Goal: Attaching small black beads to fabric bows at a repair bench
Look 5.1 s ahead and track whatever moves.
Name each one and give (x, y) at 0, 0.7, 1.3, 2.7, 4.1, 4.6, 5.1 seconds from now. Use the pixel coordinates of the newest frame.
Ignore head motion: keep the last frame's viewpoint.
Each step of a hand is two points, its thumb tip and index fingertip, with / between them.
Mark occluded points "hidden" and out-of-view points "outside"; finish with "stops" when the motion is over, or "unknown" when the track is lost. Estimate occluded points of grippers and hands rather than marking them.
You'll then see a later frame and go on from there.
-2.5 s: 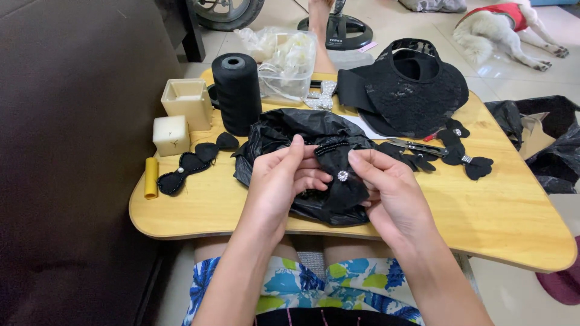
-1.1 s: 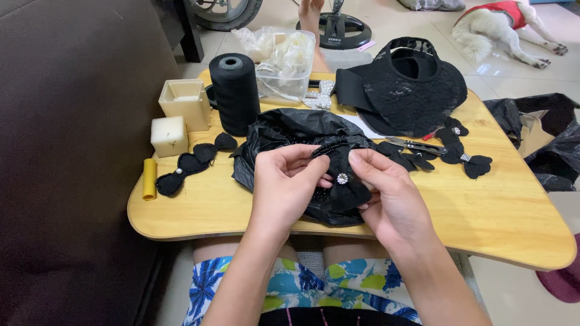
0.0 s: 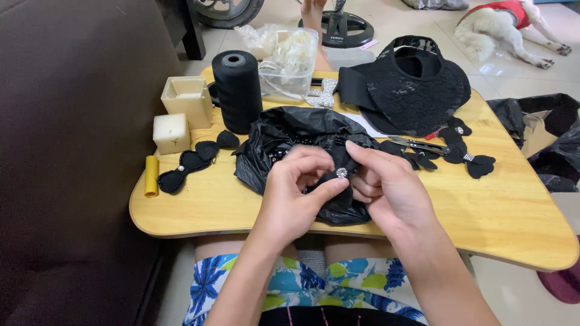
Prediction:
black beaded fabric bow with rhinestone: (342, 173) (324, 162) (317, 161) (341, 172) (337, 162) (352, 172) (349, 182)
left hand: (344, 183)/(337, 172) (333, 171)/(321, 170) (323, 168)/(313, 169) (346, 177)/(337, 178) (337, 173)/(334, 164) (351, 182)/(340, 168) (328, 149)/(331, 148)
right hand: (354, 147)/(363, 168) (368, 129)/(355, 147) (412, 150)/(410, 153) (356, 159)/(353, 159) (374, 155)/(363, 147) (361, 158)/(359, 167) (352, 168)/(355, 178)

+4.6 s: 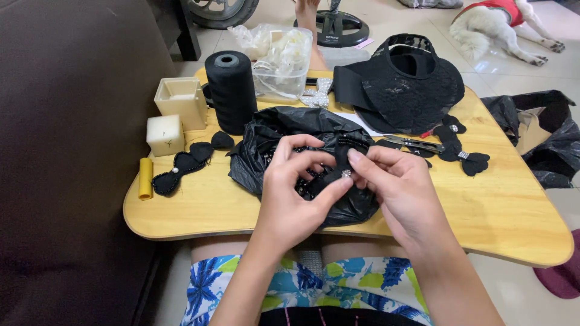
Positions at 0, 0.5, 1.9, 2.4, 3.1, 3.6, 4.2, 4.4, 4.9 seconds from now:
black beaded fabric bow with rhinestone: (346, 173) (343, 183) (343, 182) (344, 185) (341, 187) (342, 186) (342, 190) (348, 183) (345, 185)
left hand: (345, 183)/(334, 169) (322, 150)/(325, 149) (319, 159)/(323, 158) (323, 162)/(327, 163) (336, 156)/(334, 158) (334, 157)/(332, 158) (338, 163)/(337, 164) (317, 143)/(333, 161) (343, 161)/(339, 161)
right hand: (356, 159)/(353, 167) (347, 169)/(349, 179) (349, 166)/(351, 178) (350, 168)/(352, 179) (340, 167)/(343, 182) (341, 167)/(347, 182) (352, 164)/(353, 177) (364, 158)/(360, 165) (361, 159)/(359, 164)

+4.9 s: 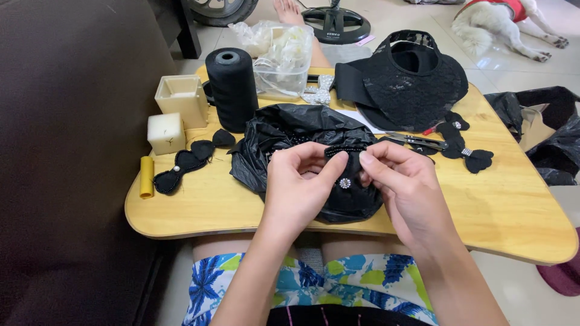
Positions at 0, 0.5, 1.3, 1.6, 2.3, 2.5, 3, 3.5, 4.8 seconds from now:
black beaded fabric bow with rhinestone: (345, 182) (348, 182) (350, 183) (343, 187) (328, 196) (326, 195) (323, 197) (331, 187) (329, 195)
left hand: (343, 158)/(340, 157) (343, 159)/(343, 156) (338, 148)/(341, 147) (331, 153)/(336, 150) (329, 160)/(334, 160) (325, 160)/(332, 158) (322, 162)/(327, 163) (346, 190)/(339, 166) (337, 163)/(336, 159)
right hand: (362, 156)/(360, 161) (363, 155)/(360, 160) (365, 156)/(361, 160) (364, 151)/(355, 160) (348, 171)/(347, 165) (341, 169)/(344, 162) (347, 166)/(341, 170) (350, 165)/(343, 173) (355, 163)/(347, 165)

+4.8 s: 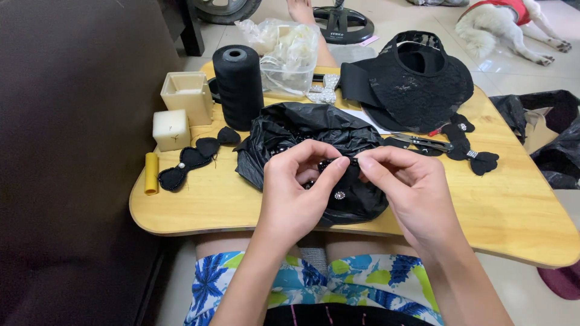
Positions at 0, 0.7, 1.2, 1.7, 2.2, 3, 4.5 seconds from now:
black beaded fabric bow with rhinestone: (340, 193) (349, 196) (382, 192) (454, 208) stops
left hand: (344, 162)/(344, 158) (345, 167)/(348, 162) (350, 168)/(343, 163) (283, 149)/(283, 153) (246, 146)/(251, 145) (325, 140)/(332, 143) (334, 163)/(333, 164)
right hand: (362, 162)/(355, 164) (359, 163)/(350, 164) (395, 163)/(387, 156) (416, 149)/(419, 143) (383, 146)/(383, 146) (396, 139)/(394, 139) (399, 142)/(401, 133)

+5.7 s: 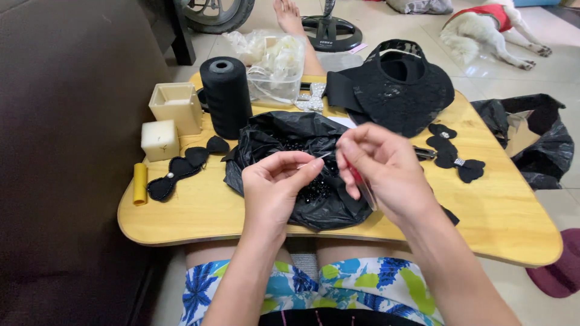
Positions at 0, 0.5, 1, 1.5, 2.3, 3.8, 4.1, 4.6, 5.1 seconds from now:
red-handled needle threader tool: (359, 181) (337, 197) hidden hidden hidden (327, 173) (324, 168) (320, 171) (319, 172)
left hand: (325, 165)/(311, 157) (315, 157)/(305, 151) (314, 172)/(312, 165) (318, 173)/(322, 166) (316, 173)/(322, 168) (290, 161)/(293, 161) (210, 146)/(212, 143) (203, 133)/(202, 135) (211, 138)/(205, 138)
right hand: (344, 139)/(337, 139) (321, 159)/(314, 161) (326, 161)/(321, 161) (328, 166)/(323, 167) (331, 169)/(326, 168) (332, 174)/(325, 169) (330, 170)/(322, 164) (326, 173)/(317, 168) (324, 174)/(317, 168)

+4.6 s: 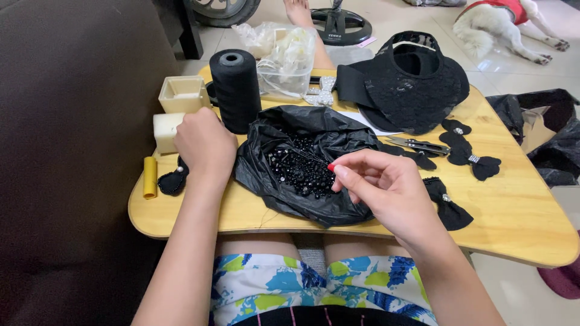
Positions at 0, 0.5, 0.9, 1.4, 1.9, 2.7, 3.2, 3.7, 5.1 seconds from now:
red-handled needle threader tool: (333, 168) (332, 169) (332, 169) (331, 171) (339, 162) (366, 159) (372, 161) (364, 165) (327, 165)
large black thread spool: (237, 91) (237, 91) (237, 91) (237, 91) (251, 97) stops
left hand: (214, 129)/(213, 131) (222, 134)/(217, 133) (209, 132)/(208, 139) (225, 134)/(228, 143) (292, 143)/(300, 151) (339, 163)/(355, 162) (342, 163)/(356, 166) (340, 166)/(340, 171) (265, 142)/(270, 140)
right hand: (338, 170)/(330, 165) (337, 171)/(329, 165) (337, 172)/(329, 167) (337, 173)/(329, 168) (348, 163)/(342, 145) (349, 164)/(351, 147) (360, 157)/(356, 155) (349, 160)/(344, 163) (332, 169)/(328, 151)

